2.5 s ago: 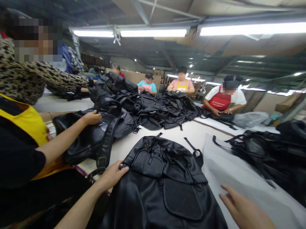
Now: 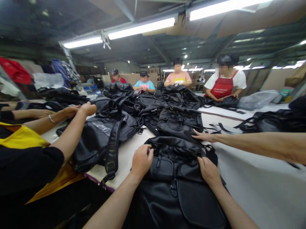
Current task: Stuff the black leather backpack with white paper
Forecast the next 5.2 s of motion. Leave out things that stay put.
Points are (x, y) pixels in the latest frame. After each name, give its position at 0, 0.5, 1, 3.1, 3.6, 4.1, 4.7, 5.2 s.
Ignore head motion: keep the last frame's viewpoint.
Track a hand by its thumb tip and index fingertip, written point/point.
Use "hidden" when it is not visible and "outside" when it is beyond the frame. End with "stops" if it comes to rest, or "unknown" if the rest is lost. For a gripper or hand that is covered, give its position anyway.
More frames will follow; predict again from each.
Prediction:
black leather backpack: (176, 186) (184, 192) (186, 190) hidden (162, 155) (179, 166) (184, 187) (184, 190)
left hand: (152, 151)/(150, 147) (172, 155)/(170, 160) (174, 170)/(172, 175) unknown
right hand: (198, 158)/(200, 164) (207, 163)/(208, 170) (191, 157)/(189, 158) unknown

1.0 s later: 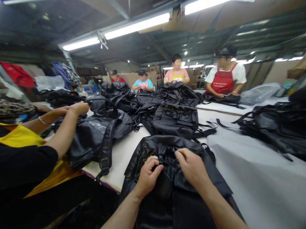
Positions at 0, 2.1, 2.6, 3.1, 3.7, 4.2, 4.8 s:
black leather backpack: (175, 186) hidden (152, 153) (170, 163) (174, 184) (174, 187) (175, 188)

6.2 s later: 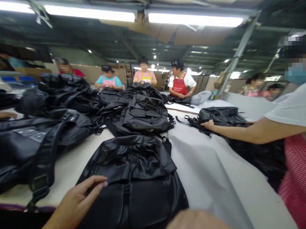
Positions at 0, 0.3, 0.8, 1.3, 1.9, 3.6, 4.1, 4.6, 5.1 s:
white paper sheet: (215, 175) (215, 175) (215, 175) (215, 175) (215, 175) hidden (114, 206) (109, 184) (124, 183)
left hand: (103, 185)/(104, 182) (119, 174)/(119, 171) (117, 173)/(117, 165) (115, 169)/(116, 165) (114, 169)/(115, 166) unknown

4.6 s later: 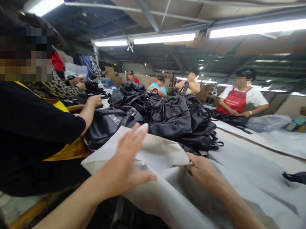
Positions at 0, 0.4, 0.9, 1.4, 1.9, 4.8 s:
black leather backpack: (166, 185) (166, 185) (166, 185) (168, 181) (157, 171) hidden
white paper sheet: (160, 175) (175, 181) (213, 184) (206, 188) (199, 193) hidden
left hand: (149, 177)/(144, 135) (177, 163)/(179, 166) (189, 204)/(183, 171) (146, 173)/(152, 165) (143, 167)/(151, 161) unknown
right hand: (188, 163)/(183, 165) (189, 197)/(195, 164) unknown

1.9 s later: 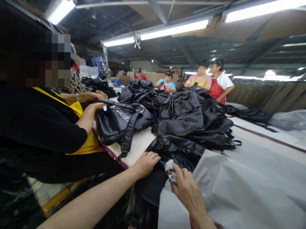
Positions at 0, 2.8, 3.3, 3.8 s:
black leather backpack: (167, 169) hidden (208, 179) (209, 189)
white paper sheet: (213, 194) hidden (216, 179) (206, 187)

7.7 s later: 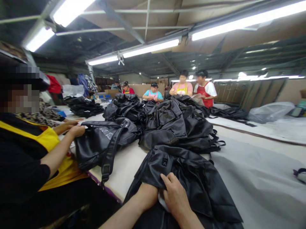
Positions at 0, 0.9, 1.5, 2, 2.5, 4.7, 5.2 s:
black leather backpack: (186, 191) (184, 196) (196, 200) (196, 200) (192, 197) (194, 202) (179, 201)
white paper sheet: (165, 201) (162, 191) (165, 181) hidden hidden hidden hidden
right hand: (169, 188)/(161, 174) (167, 182)/(161, 180) (168, 173)/(170, 178) (174, 208)/(167, 192) (162, 187)/(157, 180) unknown

